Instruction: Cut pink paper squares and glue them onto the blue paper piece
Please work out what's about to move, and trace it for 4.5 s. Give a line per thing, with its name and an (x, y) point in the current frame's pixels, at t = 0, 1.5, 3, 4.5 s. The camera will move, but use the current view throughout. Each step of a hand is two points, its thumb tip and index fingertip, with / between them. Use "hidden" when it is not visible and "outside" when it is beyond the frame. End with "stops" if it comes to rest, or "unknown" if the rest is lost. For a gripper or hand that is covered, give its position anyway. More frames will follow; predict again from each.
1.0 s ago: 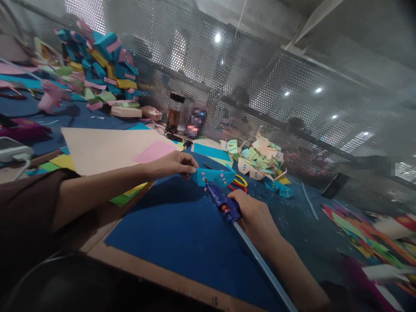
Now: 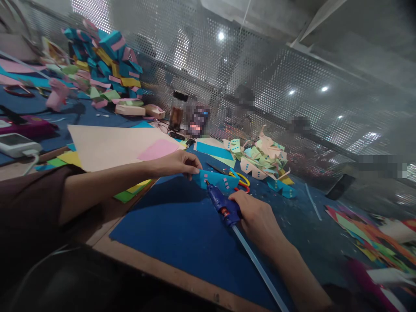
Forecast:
right hand: (238, 209)/(229, 204) (240, 209)/(229, 204) (229, 210)/(227, 204) (229, 210)/(224, 203)

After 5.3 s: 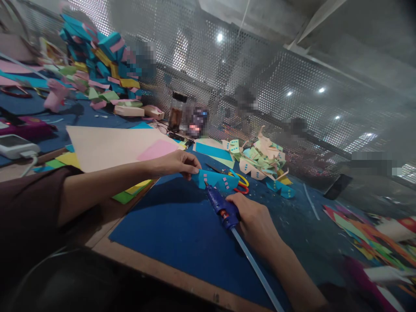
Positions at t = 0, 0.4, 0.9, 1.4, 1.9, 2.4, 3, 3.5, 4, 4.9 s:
blue paper piece with pink squares: (216, 180) (216, 181) (214, 179) (215, 178) (215, 179) (214, 179) (214, 179) (214, 176) (208, 159) (209, 163)
dark blue hot glue gun: (224, 209) (225, 207) (225, 208) (225, 207) (224, 207) (224, 207) (225, 207) (230, 204) (246, 194) (244, 196)
left hand: (200, 173)/(200, 174) (200, 174)/(200, 175) (200, 172)/(199, 173) (200, 171)/(200, 172) (199, 172)/(200, 172) (199, 171)/(200, 172) (199, 171)/(199, 172) (199, 170)/(199, 170) (196, 157)/(194, 158) (196, 159)/(195, 159)
right hand: (229, 210)/(225, 204) (230, 210)/(227, 204) (231, 211)/(226, 205) (235, 213)/(228, 207) (236, 215)/(229, 208) (234, 214)/(230, 209) (234, 214)/(231, 209) (235, 214)/(229, 205) (237, 201)/(239, 211) (238, 204)/(244, 216)

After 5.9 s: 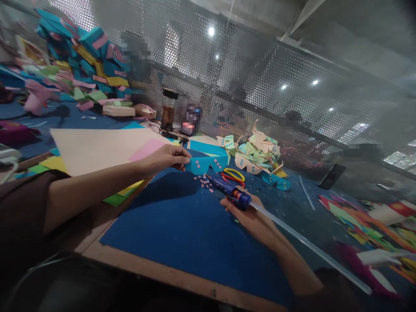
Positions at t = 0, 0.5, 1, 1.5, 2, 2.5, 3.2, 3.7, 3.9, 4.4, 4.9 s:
blue paper piece with pink squares: (207, 165) (208, 162) (209, 162) (210, 163) (211, 163) (211, 163) (211, 162) (209, 160) (209, 157) (208, 160) (209, 156)
dark blue hot glue gun: (235, 193) (228, 192) (225, 195) (225, 197) (224, 197) (224, 197) (229, 195) (241, 189) (248, 184) (256, 183) (275, 174)
left hand: (193, 162)/(190, 162) (194, 167)/(189, 166) (195, 168)/(191, 167) (195, 170)/(191, 168) (196, 170)/(192, 168) (196, 170)/(192, 168) (195, 169)/(191, 167) (193, 166)/(189, 165) (193, 164)/(189, 164) stops
right hand: (224, 202)/(228, 204) (223, 201)/(227, 201) (226, 204)/(225, 198) (228, 204)/(225, 199) (230, 205)/(225, 199) (230, 205)/(225, 199) (230, 204)/(226, 195) (238, 195)/(238, 188) (246, 190)/(245, 183) (247, 184)/(251, 183) (260, 177)/(258, 180)

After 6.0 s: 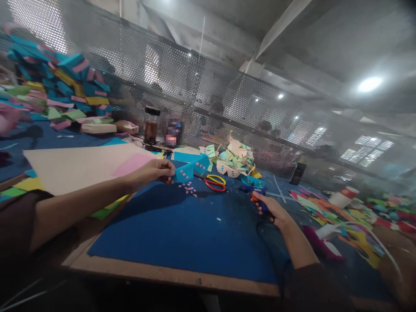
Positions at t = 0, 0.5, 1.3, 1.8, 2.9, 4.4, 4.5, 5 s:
blue paper piece with pink squares: (193, 168) (193, 170) (194, 171) (193, 174) (208, 179) (207, 184) stops
left hand: (179, 173)/(174, 173) (179, 174)/(175, 174) (179, 175)/(175, 174) (179, 174)/(175, 175) (191, 172)/(191, 166) (192, 177)/(189, 176) stops
right hand: (252, 193)/(252, 200) (253, 193)/(254, 205) (253, 194)/(258, 203) (256, 192)/(258, 195) (227, 182)/(220, 177) (225, 184)/(219, 180) stops

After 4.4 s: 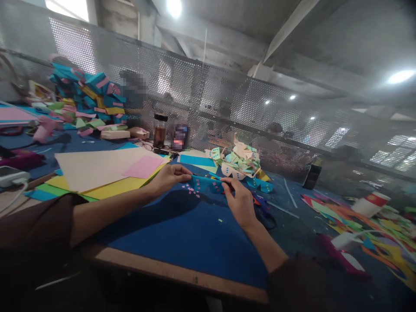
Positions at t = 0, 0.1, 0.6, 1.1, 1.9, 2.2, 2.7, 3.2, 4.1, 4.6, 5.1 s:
blue paper piece with pink squares: (208, 184) (208, 184) (208, 186) (204, 187) (191, 200) (194, 209) (192, 213) (190, 213) (192, 207) (204, 196) (209, 179)
left hand: (193, 177)/(192, 177) (193, 177)/(191, 177) (193, 177)/(194, 177) (194, 175)/(195, 175) (205, 182)/(204, 186) (205, 186)/(205, 190) (206, 190)/(205, 194) (205, 189)/(203, 194) (203, 185)/(202, 188) (200, 169)/(200, 173) (195, 157)/(202, 163)
right hand: (225, 184)/(220, 180) (225, 185)/(220, 181) (224, 185)/(218, 183) (222, 185)/(216, 183) (215, 189)/(209, 188) (216, 186)/(211, 185) (213, 189)/(208, 189) (214, 188)/(206, 192) (216, 186)/(211, 192) (222, 182)/(215, 182) (226, 180)/(221, 179)

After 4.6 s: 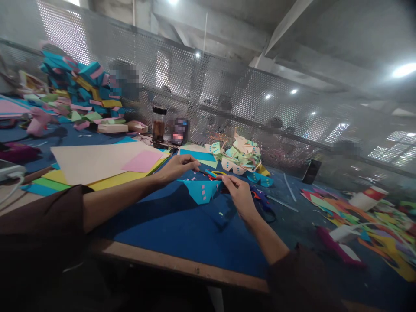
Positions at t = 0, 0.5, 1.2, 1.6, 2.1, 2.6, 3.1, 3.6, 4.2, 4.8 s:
blue paper piece with pink squares: (204, 190) (209, 173) (211, 176) (209, 179) (211, 178) (212, 177) (211, 179) (204, 173) (193, 157) (189, 156)
left hand: (200, 163)/(200, 167) (195, 150)/(202, 157) (202, 169)/(205, 168) (200, 173)/(202, 173) (198, 170)/(201, 172) (201, 179)/(210, 174) (207, 183)/(213, 176) (210, 183)/(212, 182) (210, 183)/(212, 181) (208, 183)/(208, 183)
right hand: (223, 176)/(216, 177) (226, 175)/(222, 173) (225, 177)/(218, 175) (222, 178)/(216, 175) (221, 186)/(211, 183) (220, 184)/(212, 182) (219, 183)/(213, 181) (217, 184)/(212, 182) (214, 183)/(212, 186) (212, 186)/(213, 186)

